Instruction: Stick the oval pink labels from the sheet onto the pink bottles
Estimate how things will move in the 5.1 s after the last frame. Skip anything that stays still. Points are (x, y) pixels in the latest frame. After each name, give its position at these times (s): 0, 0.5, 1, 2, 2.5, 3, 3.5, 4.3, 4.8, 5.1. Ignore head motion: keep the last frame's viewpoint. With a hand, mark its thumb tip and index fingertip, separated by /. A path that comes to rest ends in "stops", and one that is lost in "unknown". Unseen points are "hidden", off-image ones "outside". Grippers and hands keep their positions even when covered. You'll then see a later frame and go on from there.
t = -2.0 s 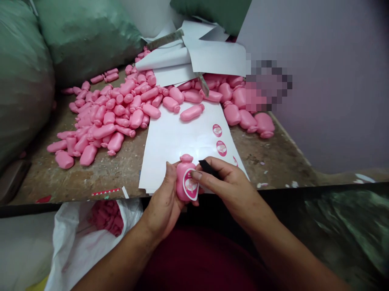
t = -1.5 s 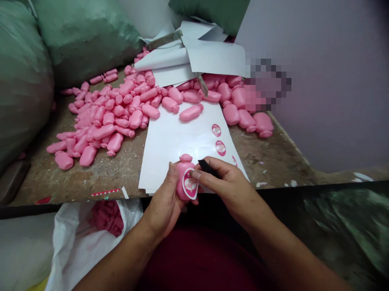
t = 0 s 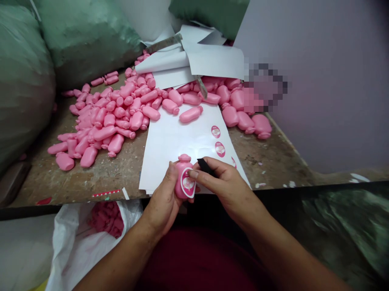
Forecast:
pink plastic bottle: (184, 178) (184, 178) (185, 176) (184, 180) (153, 197) hidden hidden (110, 137) stops
black pointed blade tool: (205, 167) (204, 168) (204, 170) (206, 164) (196, 176) (225, 155) (238, 157) (235, 164) stops
oval pink label: (188, 183) (188, 182) (189, 186) (185, 182) (150, 203) hidden hidden (110, 135) stops
left hand: (174, 159)/(191, 161) (177, 160)/(190, 160) (183, 165)/(195, 169) (180, 166)/(194, 166) (151, 193)/(165, 187) unknown
right hand: (184, 173)/(194, 177) (186, 171)/(196, 179) (188, 171)/(196, 181) (184, 171)/(190, 165) (176, 183)/(182, 172) (222, 156)/(218, 153) (233, 156)/(226, 154) (234, 162)/(227, 161) (235, 162)/(226, 160) (234, 161)/(223, 157)

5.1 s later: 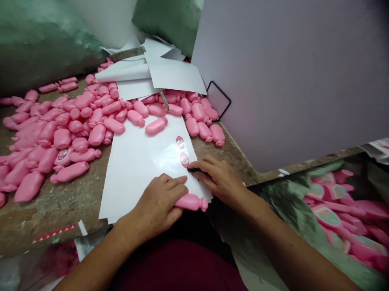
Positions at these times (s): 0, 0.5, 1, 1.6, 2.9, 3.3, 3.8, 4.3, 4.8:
pink plastic bottle: (188, 202) (188, 203) (188, 202) (126, 192) (153, 204) (153, 202) stops
black pointed blade tool: (198, 171) (200, 171) (200, 168) (189, 207) (172, 197) stops
oval pink label: (185, 160) (185, 160) (184, 159) (167, 175) (159, 214) (158, 211) stops
left hand: (177, 203)/(185, 198) (176, 203)/(187, 198) (176, 204)/(188, 197) (136, 198)/(148, 186) (136, 183)/(158, 181) (135, 183)/(159, 180) (136, 183)/(156, 178) (155, 195)/(157, 178) (156, 199)/(159, 182)
right hand: (196, 171)/(187, 167) (198, 172)/(192, 170) (197, 168)/(186, 165) (184, 209)/(168, 194) (153, 202)/(163, 213) (152, 199)/(162, 208) (151, 199)/(162, 207) stops

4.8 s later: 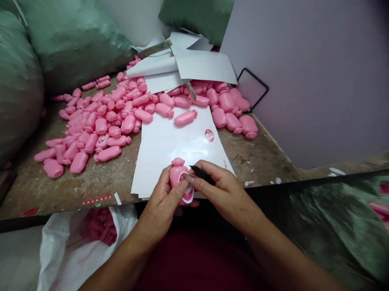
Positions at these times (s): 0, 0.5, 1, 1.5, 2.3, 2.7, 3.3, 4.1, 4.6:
pink plastic bottle: (180, 180) (179, 178) (179, 177) (173, 174) (180, 183) (91, 224) hidden hidden hidden
pink plastic bottle: (109, 154) (109, 154) (109, 154) (109, 154) (109, 154) (109, 154) (110, 148) (209, 167) (208, 166)
black pointed blade tool: (202, 174) (198, 177) (209, 164) (202, 182) (202, 174) (224, 158) (235, 140) (223, 145) (224, 144)
oval pink label: (186, 188) (185, 185) (179, 178) (174, 176) (181, 187) hidden hidden hidden hidden
left hand: (186, 177)/(187, 165) (186, 175)/(187, 164) (191, 179)/(183, 164) (165, 164)/(175, 162) (178, 171)/(189, 166) (90, 225)/(100, 201) (111, 147)/(112, 141) (195, 170)/(209, 168) (193, 169)/(205, 167)
right hand: (185, 178)/(192, 184) (187, 176)/(186, 180) (193, 166)/(200, 172) (188, 184)/(184, 181) (180, 177)/(188, 171) (200, 159)/(207, 162) (236, 138)/(230, 142) (219, 144)/(215, 145) (219, 143)/(214, 145)

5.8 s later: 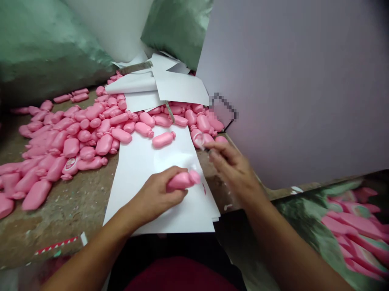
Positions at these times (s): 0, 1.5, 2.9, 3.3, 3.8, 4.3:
pink plastic bottle: (182, 181) (148, 221) (149, 227) (146, 222) (144, 215) (144, 221)
black pointed blade tool: (211, 151) (170, 211) (175, 207) (175, 197) (171, 205) (175, 203)
oval pink label: (199, 141) (156, 227) (156, 230) (148, 220) (147, 212) (147, 218)
left hand: (181, 192)/(187, 182) (131, 201)/(153, 195) (152, 222)/(158, 203) (158, 228)/(154, 198) (153, 223)/(149, 192) (148, 224)/(150, 193)
right hand: (208, 155)/(199, 149) (151, 217)/(158, 198) (153, 214)/(155, 204) (157, 202)/(161, 199) (155, 207)/(156, 208) (158, 206)/(159, 206)

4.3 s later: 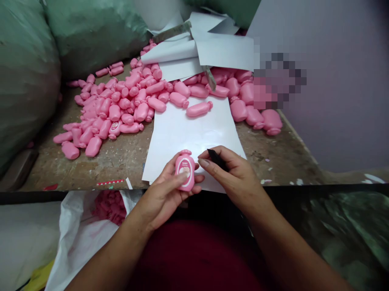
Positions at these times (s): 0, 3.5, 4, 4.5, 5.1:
pink plastic bottle: (115, 129) (115, 129) (115, 129) (125, 131) (138, 133)
pink plastic bottle: hidden (113, 159) (48, 134) (101, 116) (104, 184)
black pointed blade tool: (217, 159) (252, 122) (241, 143) (226, 170) (142, 134)
pink plastic bottle: hidden (68, 151) (68, 151) (136, 172) (127, 175)
pink plastic bottle: hidden hidden hidden (143, 158) (133, 160)
left hand: (191, 171)/(189, 152) (118, 157)/(112, 154) (52, 123)/(48, 123) (109, 110)/(103, 108) (111, 182)/(110, 177)
right hand: (199, 160)/(199, 162) (240, 122)/(233, 122) unknown

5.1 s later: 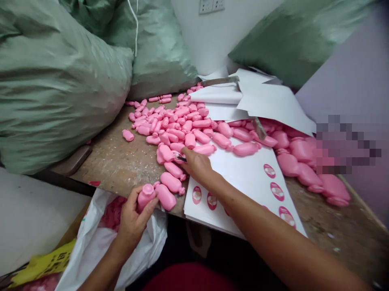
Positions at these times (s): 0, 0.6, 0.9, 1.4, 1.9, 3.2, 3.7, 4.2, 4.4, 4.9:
pink plastic bottle: (178, 157) (124, 212) hidden hidden hidden hidden hidden hidden hidden hidden
pink plastic bottle: (146, 198) (177, 260) (190, 233) (218, 186) (217, 187) (216, 187) (218, 188) (229, 199) (237, 207) (238, 210)
black pointed blade tool: (182, 159) (156, 194) (252, 214) (254, 210) (248, 205) (253, 208) (249, 207) (269, 210) (268, 215) (267, 217)
oval pink label: (229, 206) (229, 206) (229, 206) (229, 206) (229, 206) (229, 206) (232, 207) (240, 213) (237, 216) (236, 217)
left hand: (154, 199)/(150, 192) (189, 281)/(196, 266) (201, 249)/(202, 233) (225, 180)/(223, 178) (219, 185)/(219, 177) (222, 184)/(219, 176) (223, 184)/(220, 177) (235, 189)/(232, 183) (228, 182)/(244, 193) (226, 184)/(244, 194)
right hand: (180, 161)/(181, 155) (144, 204)/(140, 188) (235, 211)/(227, 205) (257, 210)/(251, 213) (249, 202)/(245, 205) (242, 200)/(245, 206) (240, 199)/(243, 203) (251, 202)/(252, 210) (247, 206)/(249, 214) (245, 206)/(254, 218)

